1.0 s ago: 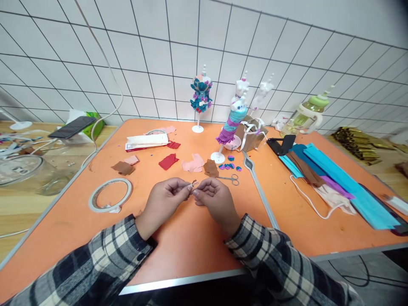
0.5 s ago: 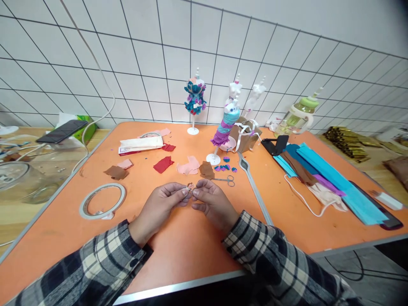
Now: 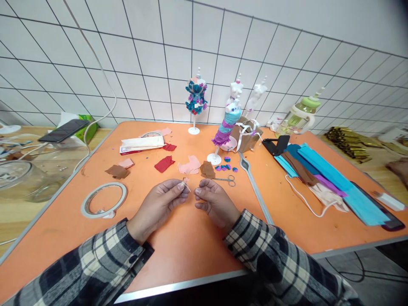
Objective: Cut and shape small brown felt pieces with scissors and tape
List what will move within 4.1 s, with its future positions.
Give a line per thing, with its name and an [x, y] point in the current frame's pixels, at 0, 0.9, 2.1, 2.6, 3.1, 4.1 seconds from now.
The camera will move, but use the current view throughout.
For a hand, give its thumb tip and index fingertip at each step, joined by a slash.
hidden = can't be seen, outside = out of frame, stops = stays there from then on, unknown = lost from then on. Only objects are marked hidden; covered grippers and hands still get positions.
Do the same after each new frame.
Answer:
small brown and pink felt piece: [186, 183] [192, 188] hidden [189, 193] [194, 195] [196, 202]
left hand: [187, 188]/[187, 187] [194, 192]/[190, 194] [181, 225]/[182, 230] [192, 195]/[188, 203] [196, 199]/[192, 205] [196, 207]/[198, 206]
right hand: [195, 191]/[200, 186] [189, 195]/[191, 189] [191, 217]/[192, 220] [195, 201]/[192, 201] [190, 198]/[191, 191] [193, 202]/[196, 202]

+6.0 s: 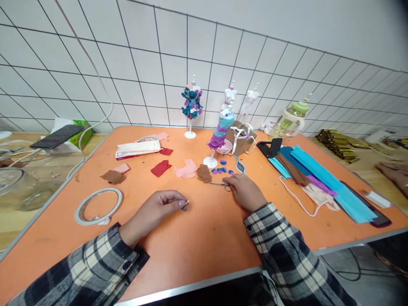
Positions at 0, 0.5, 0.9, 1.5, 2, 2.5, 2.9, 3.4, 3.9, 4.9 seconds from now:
small metal scissors: [222, 184] [221, 190] [229, 187] [191, 213] [192, 211] [193, 210] [192, 212] [191, 211] [191, 209] [201, 204]
small brown and pink felt piece: [187, 202] [186, 199] [180, 197] [182, 196] [184, 197] [183, 199] [183, 202] [182, 202] [181, 200] [185, 201]
left hand: [186, 203]/[187, 207] [187, 200]/[184, 204] [179, 197]/[180, 196] [182, 198]/[180, 200] [185, 199]/[182, 202] [183, 202]/[180, 204] [183, 203]/[179, 207] [184, 205]/[179, 208] [184, 203]/[178, 208] [188, 201]/[176, 200]
right hand: [230, 185]/[223, 182] [233, 193]/[228, 193] [229, 191]/[227, 187] [186, 229]/[193, 211] [185, 230]/[194, 214] [186, 230]/[194, 215] [186, 231]/[194, 218] [186, 231]/[193, 217] [188, 226]/[192, 214] [202, 209]/[202, 200]

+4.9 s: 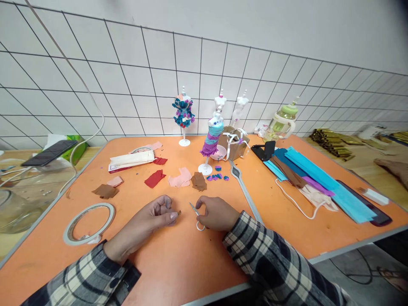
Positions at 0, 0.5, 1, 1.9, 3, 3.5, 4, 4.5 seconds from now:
small metal scissors: [197, 214] hidden hidden hidden [198, 211] [197, 201] [197, 208] [196, 201]
small brown and pink felt piece: [178, 213] [180, 218] [181, 206] [182, 216] [169, 196] [169, 195] [171, 197] [165, 192]
left hand: [180, 213]/[169, 212] [176, 209]/[178, 210] [181, 209]/[183, 205] [182, 218]/[184, 220] [170, 199]/[169, 204] [169, 198]/[169, 204] [172, 200]/[170, 207] [167, 196]/[167, 196]
right hand: [198, 219]/[197, 210] [183, 218]/[186, 216] [182, 206]/[180, 208] [180, 215]/[185, 215] [207, 212]/[205, 217] [203, 203]/[198, 201] [210, 209]/[206, 212] [201, 205]/[199, 204]

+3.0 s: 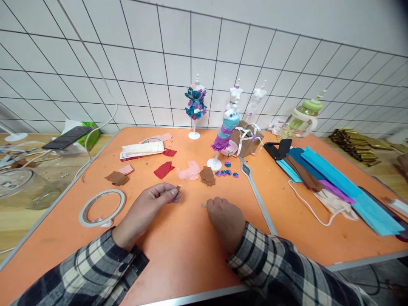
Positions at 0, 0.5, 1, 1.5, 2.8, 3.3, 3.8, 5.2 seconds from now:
small metal scissors: [205, 206] [205, 196] [205, 202] [204, 195] [199, 199] [196, 210] [198, 212] [198, 206]
small brown and pink felt piece: [178, 189] [178, 188] [180, 190] [174, 184] [184, 191] [188, 198] stops
left hand: [179, 191]/[178, 196] [178, 191]/[177, 196] [181, 193]/[179, 200] [176, 188]/[175, 188] [185, 196]/[185, 195] [189, 200]/[188, 203] [191, 204]/[188, 207] [191, 204]/[189, 207]
right hand: [215, 207]/[212, 212] [211, 198]/[206, 195] [217, 204]/[213, 207] [208, 200]/[206, 199] [195, 208]/[193, 201] [191, 228]/[195, 221] [192, 226]/[197, 224] [197, 219]/[195, 206]

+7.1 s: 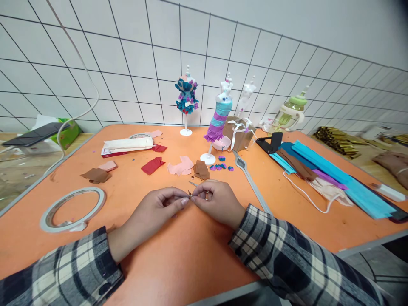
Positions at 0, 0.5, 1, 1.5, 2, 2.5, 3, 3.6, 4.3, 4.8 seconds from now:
left hand: [190, 200]/[191, 198] [189, 205]/[185, 210] [189, 201]/[187, 206] [189, 201]/[186, 207] [190, 201]/[189, 202] [189, 203]/[189, 206] [191, 205]/[190, 208] [190, 203]/[190, 204] [189, 201]/[191, 202] [189, 205]/[189, 207]

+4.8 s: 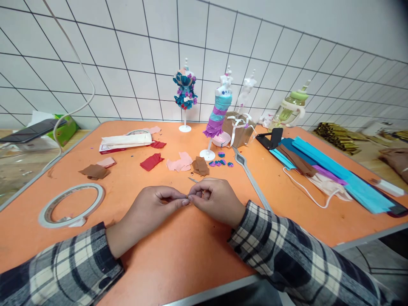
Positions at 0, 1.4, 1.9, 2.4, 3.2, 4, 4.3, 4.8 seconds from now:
left hand: [188, 200]/[188, 203] [187, 194]/[184, 197] [185, 194]/[181, 198] [189, 195]/[188, 191] [190, 201]/[188, 200] [190, 204]/[187, 207] [191, 205]/[186, 206] [193, 203]/[192, 198]

